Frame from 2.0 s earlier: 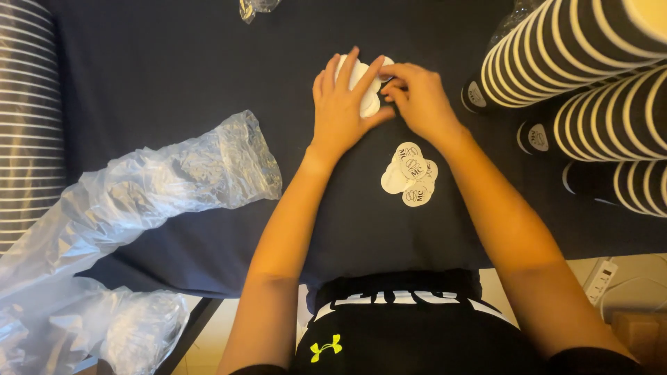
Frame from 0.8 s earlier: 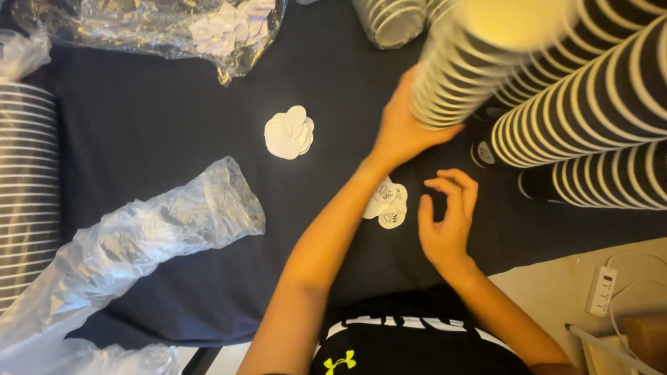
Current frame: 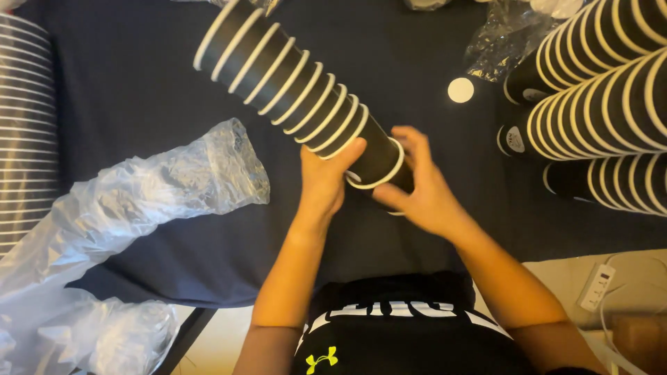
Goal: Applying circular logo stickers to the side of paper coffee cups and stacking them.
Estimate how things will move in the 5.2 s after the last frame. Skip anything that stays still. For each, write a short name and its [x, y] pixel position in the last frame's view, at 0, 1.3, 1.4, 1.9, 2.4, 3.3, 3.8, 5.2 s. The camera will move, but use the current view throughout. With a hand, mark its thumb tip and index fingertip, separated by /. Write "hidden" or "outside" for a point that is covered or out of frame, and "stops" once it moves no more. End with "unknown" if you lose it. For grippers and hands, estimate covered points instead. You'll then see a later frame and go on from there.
short stack of black paper cups: [307, 104] [325, 112] [330, 116] [350, 127] [364, 128] [367, 147] [365, 164] [378, 176]
left hand: [370, 140]/[340, 113] [363, 130]/[308, 91] [369, 135]/[315, 90] [363, 123]/[339, 97] [374, 101]/[339, 76] [374, 131]/[349, 106] [378, 154]/[345, 110] [388, 152]/[371, 114]
right hand: [364, 199]/[390, 127] [353, 205]/[363, 117] [361, 189]/[357, 125] [373, 169]/[362, 146] [404, 129]/[370, 123] [381, 162]/[365, 140] [389, 147]/[360, 143] [393, 183]/[384, 141]

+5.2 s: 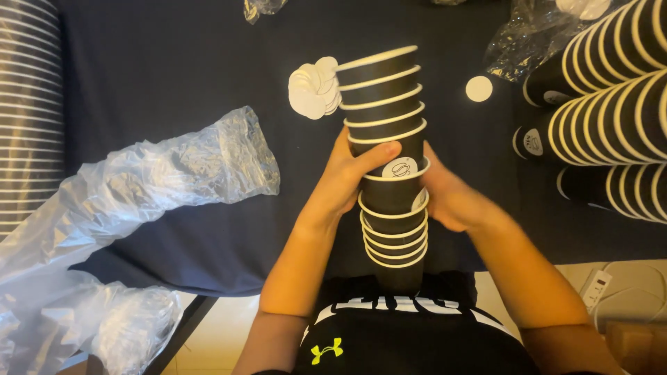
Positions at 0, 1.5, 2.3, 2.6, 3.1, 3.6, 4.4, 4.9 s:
short stack of black paper cups: [391, 172] [397, 183] [398, 188] [399, 185] [408, 155] [401, 66] [397, 37] [397, 37]
tall stack of black paper cups: [613, 123] [613, 123] [613, 123] [613, 123] [613, 123] [613, 123] [619, 123] [384, 174]
left hand: [407, 148]/[390, 109] [417, 135]/[383, 86] [405, 124]/[386, 84] [395, 116]/[371, 70] [420, 207]/[360, 97] [425, 93]/[350, 13] [421, 83]/[344, 13] [389, 205]/[369, 139]
right hand: [408, 180]/[399, 137] [420, 149]/[401, 124] [416, 138]/[393, 116] [411, 161]/[398, 124] [393, 221]/[419, 132] [619, 148]/outside [517, 147]/[662, 180] [444, 269]/[444, 166]

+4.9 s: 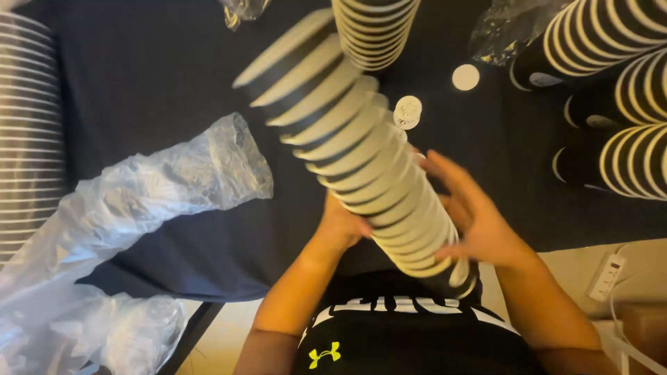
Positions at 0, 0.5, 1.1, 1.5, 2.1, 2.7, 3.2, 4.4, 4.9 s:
tall stack of black paper cups: [365, 167] [295, 153] [270, 143] [245, 146] [245, 153] [257, 153] [255, 151] [283, 154] [290, 151]
left hand: [376, 198]/[352, 133] [314, 173]/[296, 132] [346, 166]/[302, 137] [335, 158]/[286, 135] [336, 155]/[282, 137] [315, 158]/[265, 144] [318, 152]/[264, 133] [317, 155]/[276, 138] [317, 150]/[274, 137]
right hand: [435, 258]/[431, 156] [393, 219]/[368, 147] [381, 192]/[370, 148] [364, 214]/[355, 123] [340, 206]/[338, 123] [340, 202]/[340, 113] [332, 203]/[330, 105] [338, 197]/[346, 137] [334, 198]/[327, 116]

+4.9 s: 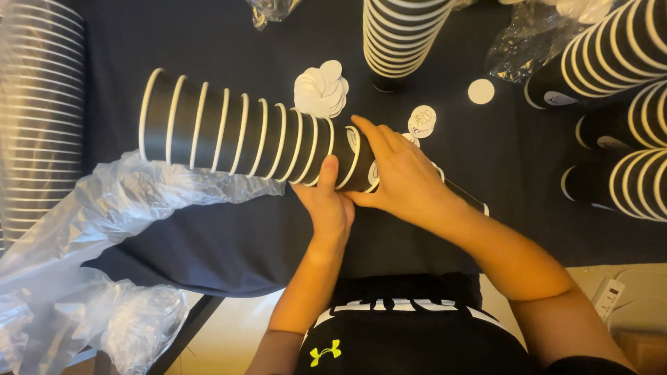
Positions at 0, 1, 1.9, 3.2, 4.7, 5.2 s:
tall stack of black paper cups: [313, 149] [341, 149] [347, 155] [387, 159] [405, 159] [402, 159]
left hand: [337, 150]/[295, 135] [313, 142]/[287, 125] [285, 137]/[272, 125] [291, 137]/[275, 124] [286, 135]/[277, 122] [259, 126]/[245, 123]
right hand: [350, 199]/[350, 117] [326, 187]/[335, 106] [329, 185]/[337, 122] [309, 180]/[304, 105] [295, 176]/[293, 102] [298, 178]/[297, 110]

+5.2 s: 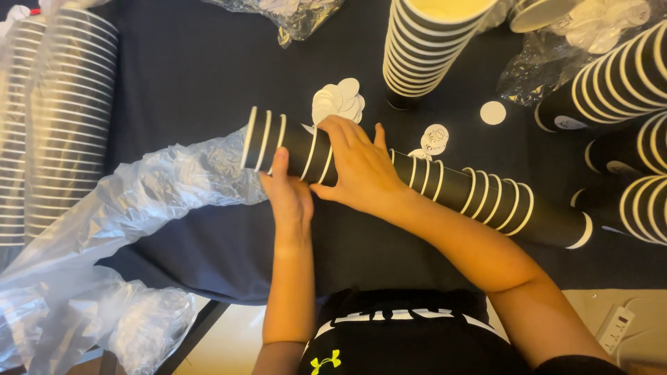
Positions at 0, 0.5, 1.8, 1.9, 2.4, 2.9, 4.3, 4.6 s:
short stack of black paper cups: [425, 50] [425, 50] [425, 50] [425, 50] [425, 50] [425, 50] [417, 105] [402, 171]
tall stack of black paper cups: [417, 175] [415, 174] [402, 182] [408, 183] [596, 147] outside outside outside
two nested black paper cups: hidden hidden [312, 158] [310, 156] [190, 131] [366, 165] [290, 150] [285, 158]
left hand: [280, 137]/[266, 134] [259, 140]/[272, 128] [311, 192]/[317, 134] [307, 194]/[310, 129] [211, 178]/[222, 132] [396, 183]/[339, 136] [329, 159]/[256, 145] [412, 242]/[342, 169]
right hand: [315, 189]/[318, 124] [305, 184]/[311, 128] [448, 234]/[456, 164] [447, 236]/[458, 163] [501, 230]/[552, 125] outside [414, 110]/outside [449, 129]/[458, 42]

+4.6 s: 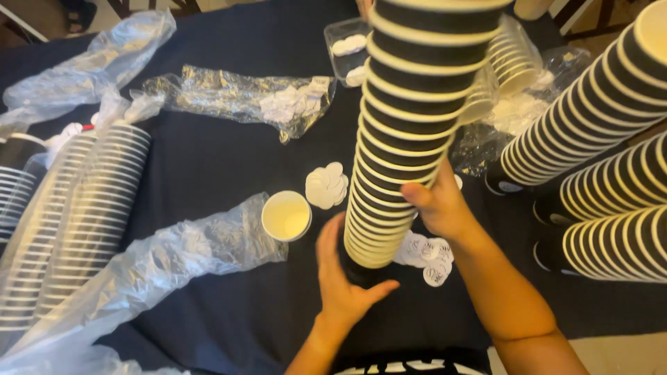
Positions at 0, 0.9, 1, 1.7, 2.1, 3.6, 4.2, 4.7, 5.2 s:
short stack of black paper cups: [380, 224] [272, 322] [272, 329] [278, 313] [274, 291] [270, 301] stops
tall stack of black paper cups: [417, 89] [223, 205] [222, 208] [264, 185] [268, 170] [269, 178] stops
two nested black paper cups: [287, 218] [287, 218] [290, 213] [440, 164] [443, 173] [340, 204] [359, 224] [354, 220] [364, 220]
tall stack of black paper cups: [578, 120] [578, 120] [578, 120] [578, 120] [578, 120] [580, 122] [544, 137] [480, 170] [414, 163]
left hand: [394, 281]/[332, 224] [302, 351]/[232, 300] [298, 350]/[234, 301] [293, 292]/[251, 259] [297, 273]/[242, 241] [366, 216]/[317, 191] [366, 229]/[348, 198] [386, 258]/[318, 195] [393, 230]/[358, 172]
right hand: [404, 186]/[404, 132] [299, 249]/[296, 165] [295, 241]/[288, 172] [436, 190]/[462, 129] [435, 199]/[456, 142] [553, 109]/outside [518, 138]/[622, 141] [478, 187]/[521, 125] [388, 185]/[425, 124]

